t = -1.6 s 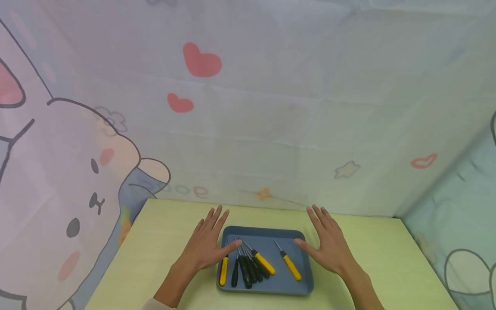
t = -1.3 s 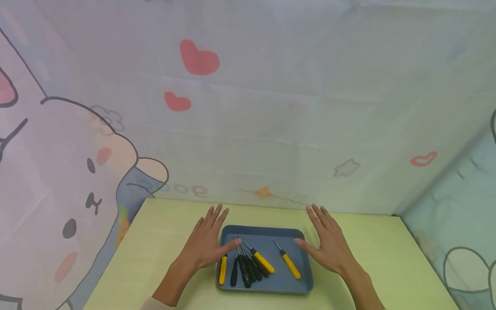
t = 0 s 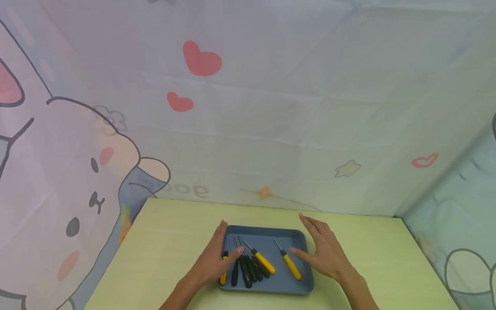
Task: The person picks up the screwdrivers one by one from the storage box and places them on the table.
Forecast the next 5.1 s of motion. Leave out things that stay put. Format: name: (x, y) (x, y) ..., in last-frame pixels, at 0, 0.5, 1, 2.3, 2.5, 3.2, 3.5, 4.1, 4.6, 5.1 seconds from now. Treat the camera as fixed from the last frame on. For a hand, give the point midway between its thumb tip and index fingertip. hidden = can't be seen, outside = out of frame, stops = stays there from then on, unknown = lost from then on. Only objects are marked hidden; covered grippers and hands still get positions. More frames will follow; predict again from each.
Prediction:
right hand: (291, 227) (287, 233) (286, 237) (283, 246) (283, 248) (281, 249) (280, 250) (280, 252) (282, 258) (282, 257)

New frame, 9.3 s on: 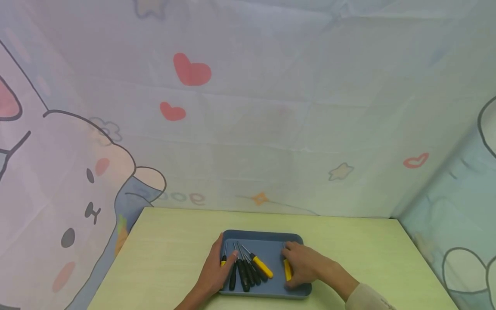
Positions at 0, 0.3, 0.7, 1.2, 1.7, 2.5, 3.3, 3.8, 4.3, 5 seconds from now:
yellow-handled screwdriver: (287, 265) (286, 264) (287, 262) (288, 261) (289, 259) (294, 256) (299, 255) (303, 254) (305, 255) (309, 256)
right hand: (279, 265) (278, 264) (279, 262) (280, 261) (281, 259) (285, 255) (290, 254) (295, 253) (296, 254) (301, 255)

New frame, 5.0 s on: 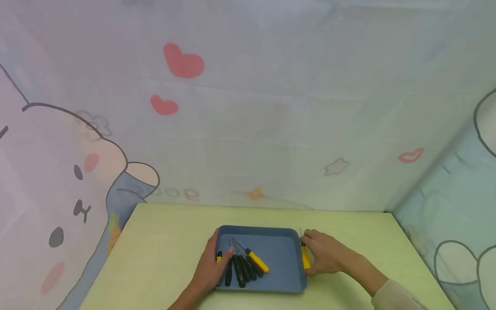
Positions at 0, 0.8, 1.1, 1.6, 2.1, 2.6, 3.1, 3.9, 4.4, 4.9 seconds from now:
yellow-handled screwdriver: (305, 251) (310, 252) (312, 252) (311, 257) (310, 260) (310, 262) (310, 263) (314, 275) stops
right hand: (297, 251) (300, 252) (301, 252) (300, 257) (301, 261) (300, 261) (299, 259) (302, 247) (298, 238) (288, 239)

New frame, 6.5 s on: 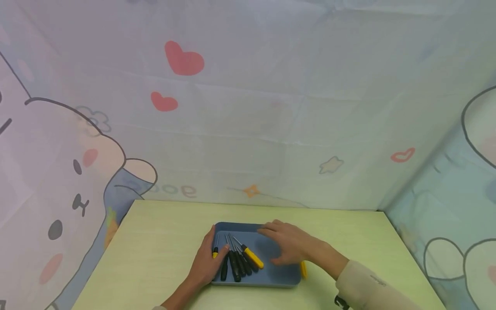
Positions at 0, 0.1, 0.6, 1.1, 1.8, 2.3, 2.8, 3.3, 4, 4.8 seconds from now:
right hand: (261, 240) (260, 241) (257, 240) (254, 243) (252, 248) (249, 251) stops

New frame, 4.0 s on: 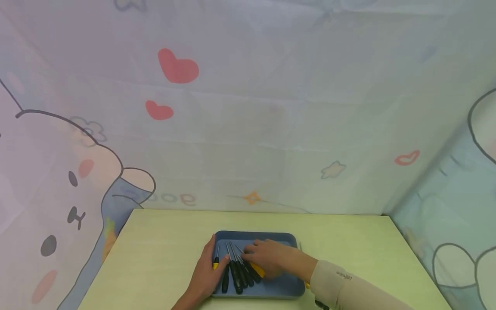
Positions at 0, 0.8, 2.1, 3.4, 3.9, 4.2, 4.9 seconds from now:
yellow-handled screwdriver: (252, 263) (254, 263) (255, 245) (273, 242) (278, 238) (282, 237) (291, 235)
right hand: (249, 261) (251, 262) (250, 244) (267, 242) (271, 238) (275, 237) (284, 235)

